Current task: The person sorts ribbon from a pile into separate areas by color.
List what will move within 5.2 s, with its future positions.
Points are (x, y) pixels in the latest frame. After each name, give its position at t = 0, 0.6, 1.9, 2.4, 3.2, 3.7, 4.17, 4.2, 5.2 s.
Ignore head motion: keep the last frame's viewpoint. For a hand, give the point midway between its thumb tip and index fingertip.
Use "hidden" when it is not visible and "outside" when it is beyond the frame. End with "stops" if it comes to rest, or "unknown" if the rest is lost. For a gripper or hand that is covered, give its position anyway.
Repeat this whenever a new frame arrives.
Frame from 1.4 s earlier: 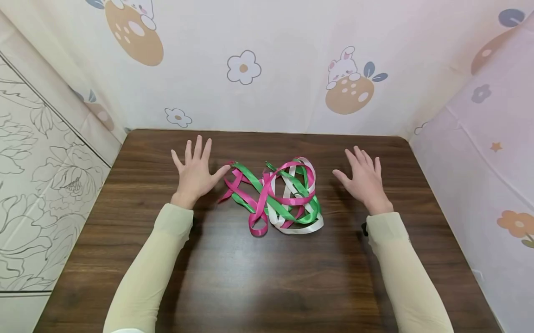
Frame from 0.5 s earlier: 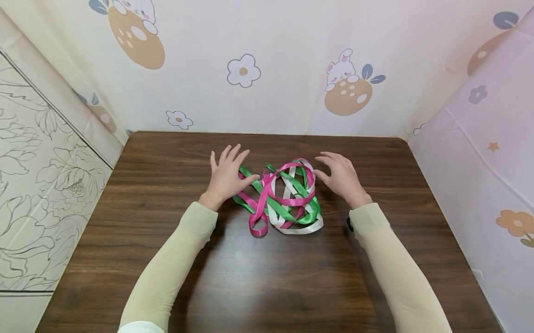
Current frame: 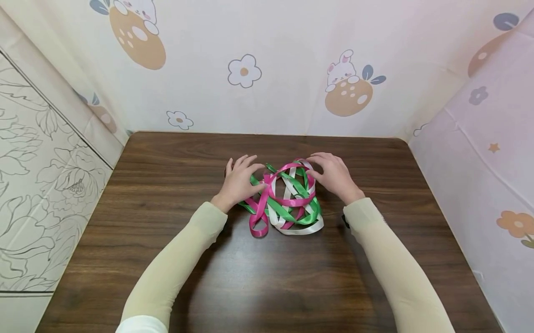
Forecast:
pink satin ribbon: (302, 166) (295, 166) (292, 167) (299, 157) (295, 148) (290, 147) (286, 148) (286, 148) (279, 147)
left hand: (273, 177) (280, 181) (272, 176) (265, 165) (242, 154) (225, 149) (210, 147) (210, 147) (198, 142)
right hand: (316, 167) (306, 168) (312, 168) (322, 157) (339, 147) (343, 149) (357, 149) (358, 149) (380, 150)

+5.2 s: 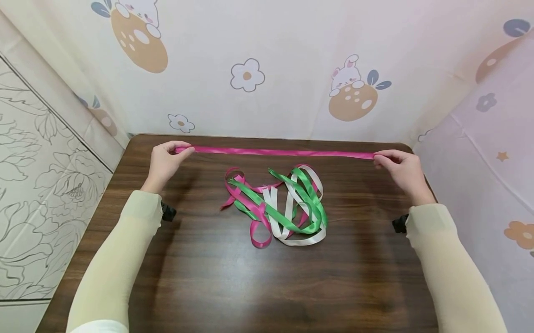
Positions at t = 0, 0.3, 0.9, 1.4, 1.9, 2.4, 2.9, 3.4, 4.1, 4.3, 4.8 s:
right hand: (385, 156) (384, 154) (380, 155) (376, 158) (375, 161) (371, 157) (372, 157) (375, 157) (387, 152) (387, 149) (374, 148)

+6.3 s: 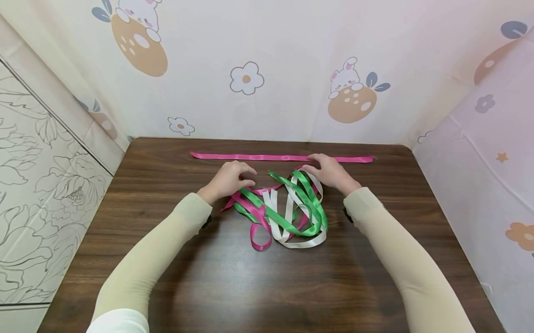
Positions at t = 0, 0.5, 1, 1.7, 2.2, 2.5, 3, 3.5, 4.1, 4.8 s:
pink satin ribbon: (304, 221) (304, 221) (302, 221) (303, 239) (261, 201) (248, 198) (250, 192) (252, 192) (253, 195) (254, 197)
pink satin ribbon: (256, 213) (256, 213) (256, 213) (246, 229) (242, 232) stops
tangle of green and white ribbons: (290, 212) (290, 212) (289, 214) (285, 231) stops
left hand: (263, 180) (266, 191) (263, 198) (252, 217) (249, 205) (250, 200) (252, 193) (250, 189) (245, 190) (242, 189)
right hand: (314, 162) (308, 166) (306, 177) (307, 205) (302, 195) (284, 194) (267, 198) (279, 201) (283, 200) (283, 205)

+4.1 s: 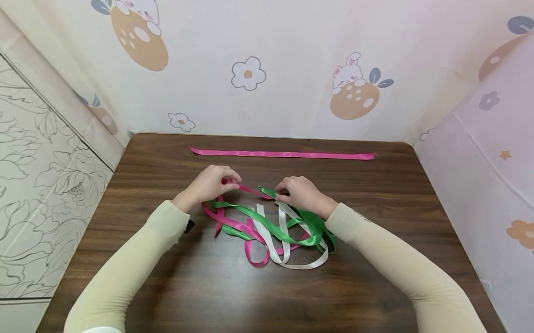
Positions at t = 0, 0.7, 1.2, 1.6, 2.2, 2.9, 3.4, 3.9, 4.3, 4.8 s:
pink satin ribbon: (254, 191) (255, 194) (258, 191) (250, 180) (256, 177) (268, 179) (276, 177) (277, 181) stops
left hand: (247, 186) (243, 186) (246, 183) (251, 179) (246, 177) (236, 167) (227, 163) (217, 162) (208, 162) (199, 163)
right hand: (284, 197) (284, 201) (274, 210) (261, 186) (275, 179) (283, 185) (302, 186) (323, 198) (342, 202) (361, 198)

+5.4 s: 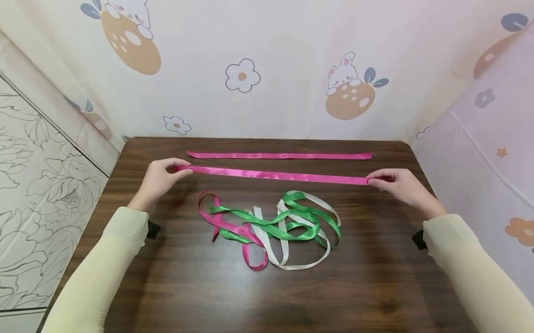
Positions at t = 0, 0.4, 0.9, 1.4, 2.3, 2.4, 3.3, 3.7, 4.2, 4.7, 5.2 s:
pink satin ribbon: (275, 176) (281, 165) (281, 162) (281, 157) (280, 154) (280, 154) (282, 154) (283, 154) (283, 154) (280, 170) (280, 170)
left hand: (198, 168) (204, 164) (207, 161) (207, 158) (206, 156) (206, 155) (205, 155) (205, 156) (204, 156) (202, 153) (206, 149)
right hand: (378, 182) (376, 170) (372, 165) (369, 162) (366, 159) (366, 159) (367, 159) (367, 159) (368, 158) (371, 155) (369, 151)

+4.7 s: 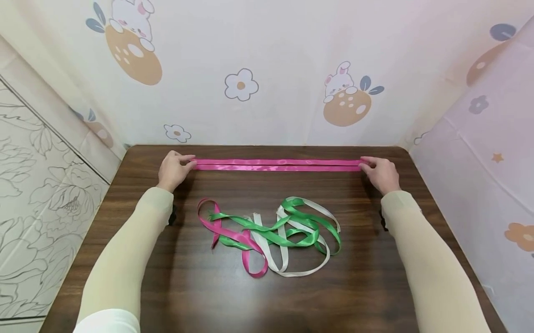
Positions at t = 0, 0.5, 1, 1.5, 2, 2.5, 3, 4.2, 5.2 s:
pink satin ribbon: (239, 239) (239, 239) (239, 239) (239, 239) (239, 239) (239, 239) (239, 239) (236, 238) (201, 223)
left hand: (202, 160) (205, 156) (207, 166) (205, 184) (203, 195) (205, 200) (210, 204) (216, 211) (201, 190)
right hand: (369, 161) (367, 157) (353, 158) (318, 166) (281, 174) (253, 179) (235, 190) (229, 202) (245, 173)

